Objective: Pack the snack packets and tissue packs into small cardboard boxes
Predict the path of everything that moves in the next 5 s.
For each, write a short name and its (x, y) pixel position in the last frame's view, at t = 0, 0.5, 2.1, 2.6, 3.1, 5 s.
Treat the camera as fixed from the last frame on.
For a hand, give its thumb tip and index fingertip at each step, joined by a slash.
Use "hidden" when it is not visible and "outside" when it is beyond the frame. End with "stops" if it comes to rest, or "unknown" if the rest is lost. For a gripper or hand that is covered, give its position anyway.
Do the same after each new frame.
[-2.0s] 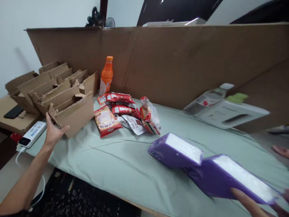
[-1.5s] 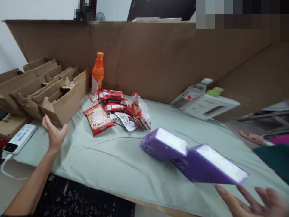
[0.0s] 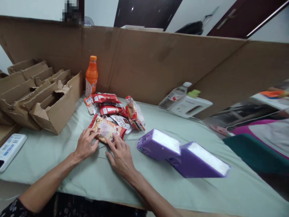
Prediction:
purple tissue pack: (159, 145) (159, 145) (159, 145) (154, 146) hidden (87, 157)
purple tissue pack: (201, 161) (201, 161) (201, 161) (201, 161) (201, 161) (136, 174)
red and cream snack packet: (107, 130) (108, 121) stops
small cardboard box: (55, 110) (55, 110) (80, 168) (96, 168) (96, 177) (97, 171)
left hand: (100, 141)/(100, 133) (97, 139)/(96, 130) (52, 176)/(63, 167) (67, 178)/(76, 171) (67, 178)/(71, 168) (72, 173)/(77, 160)
right hand: (110, 151)/(106, 139) (110, 134)/(108, 126) (124, 190)/(130, 153) (154, 143)/(154, 130) unknown

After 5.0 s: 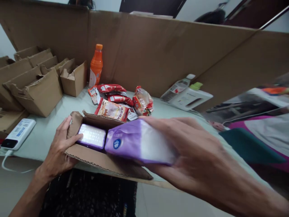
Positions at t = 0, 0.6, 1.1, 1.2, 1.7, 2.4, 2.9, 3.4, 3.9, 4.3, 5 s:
purple tissue pack: (140, 142) (117, 144) (117, 144) (117, 144) (117, 144) hidden hidden hidden hidden hidden hidden
small cardboard box: (103, 148) (108, 146) (107, 148) (108, 148) (108, 141) (108, 144) (169, 141) (188, 126) (203, 115) stops
left hand: (81, 149)/(85, 137) (75, 148)/(71, 127) (76, 152)/(80, 133) (76, 151)/(83, 134) (79, 143)/(80, 124) (83, 137)/(94, 130) (99, 138)/(102, 127) (96, 138)/(101, 128) (100, 139)/(103, 131) (72, 137)/(74, 130) (66, 137)/(68, 132)
right hand: (140, 150)/(133, 124) (151, 146)/(144, 140) (132, 147)/(127, 149) (131, 143)/(121, 139) (137, 143)/(126, 138) (126, 172)/(118, 140) (192, 157)/(191, 139) unknown

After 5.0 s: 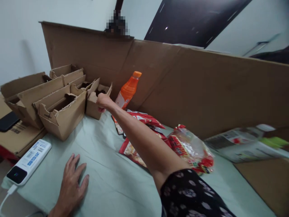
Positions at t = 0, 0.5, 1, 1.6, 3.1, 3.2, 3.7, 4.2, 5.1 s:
clear and red snack bag: (192, 149) (192, 149) (192, 149) (196, 146) hidden (145, 214) (153, 209) stops
small cardboard box: (98, 100) (104, 134) (147, 214) outside (157, 204) (159, 205) (162, 206) (153, 201) (160, 203)
left hand: (83, 173)/(86, 165) (70, 172)/(61, 154) outside outside outside outside outside outside/(145, 212) outside
right hand: (91, 104)/(94, 106) (133, 157)/(129, 160) outside (204, 150)/(209, 150) unknown

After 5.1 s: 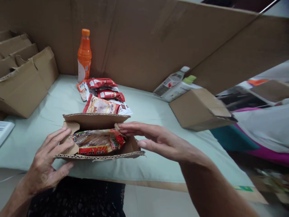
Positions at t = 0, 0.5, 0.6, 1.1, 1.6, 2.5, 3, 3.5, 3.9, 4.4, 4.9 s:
small cardboard box: (102, 137) (100, 142) (100, 139) (95, 140) (95, 139) (230, 145) (224, 146) (214, 148) stops
small cardboard box: (22, 92) (22, 92) (22, 92) (22, 92) (22, 92) (22, 92) (22, 92) (22, 92) (16, 94) (71, 132) (79, 137)
left hand: (70, 156)/(75, 143) (64, 159)/(77, 153) (65, 157)/(76, 149) (70, 146)/(75, 131) (68, 145)/(81, 135) (95, 143)/(99, 136) (90, 144)/(93, 137) (63, 132)/(65, 123) (5, 97)/outside (28, 151)/(38, 156) (31, 151)/(43, 153)
right hand: (137, 143)/(120, 127) (124, 140)/(119, 138) (123, 139)/(120, 139) (113, 154)/(104, 129) (113, 162)/(102, 135) (249, 155)/(260, 148) unknown

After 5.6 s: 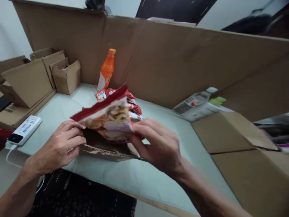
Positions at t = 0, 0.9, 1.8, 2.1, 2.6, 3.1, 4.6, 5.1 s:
red and cream snack packet: (108, 118) (102, 146) (107, 151) stops
small cardboard box: (107, 143) (113, 138) (119, 137) (116, 143) (110, 142) (110, 137) (106, 144) (107, 143)
white snack pouch: (140, 121) (140, 121) (190, 107) (118, 130) (98, 138) (103, 143) stops
white snack pouch: hidden (129, 116) (129, 116) (129, 116) (129, 116) (127, 116) (101, 128) (95, 135)
left hand: (78, 141)/(86, 145) (85, 157)/(102, 153) (89, 156)/(92, 156) (92, 158)/(96, 160) (86, 160)/(85, 162) (84, 157)/(87, 158) (86, 159)/(85, 159) (87, 159)/(84, 160)
right hand: (133, 129)/(131, 135) (114, 153)/(108, 158) (185, 128)/(179, 126) (149, 137)/(134, 140) (110, 143)/(107, 143) (135, 121)/(131, 117) (118, 132)/(115, 137) (110, 137)/(109, 139)

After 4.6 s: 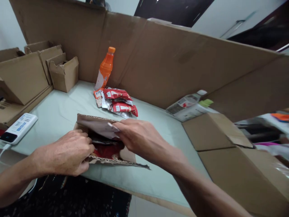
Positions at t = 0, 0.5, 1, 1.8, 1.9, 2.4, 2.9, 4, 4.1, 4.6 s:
small cardboard box: (108, 143) (110, 143) (109, 143) (105, 140) (105, 139) (108, 141) (107, 141) (171, 139) (189, 135) (198, 119)
white snack pouch: (100, 127) (94, 134) (97, 135) (104, 136) (104, 136) (104, 136) (104, 136) hidden hidden hidden
left hand: (85, 158)/(85, 159) (86, 159)/(84, 160) (84, 158)/(82, 160) (72, 148)/(82, 135) (73, 147)/(82, 132) (77, 144)/(84, 127) (76, 143)/(82, 130) (105, 141)/(110, 129) (106, 143)/(111, 133) (101, 145)/(106, 140)
right hand: (117, 131)/(114, 136) (110, 136)/(108, 138) unknown

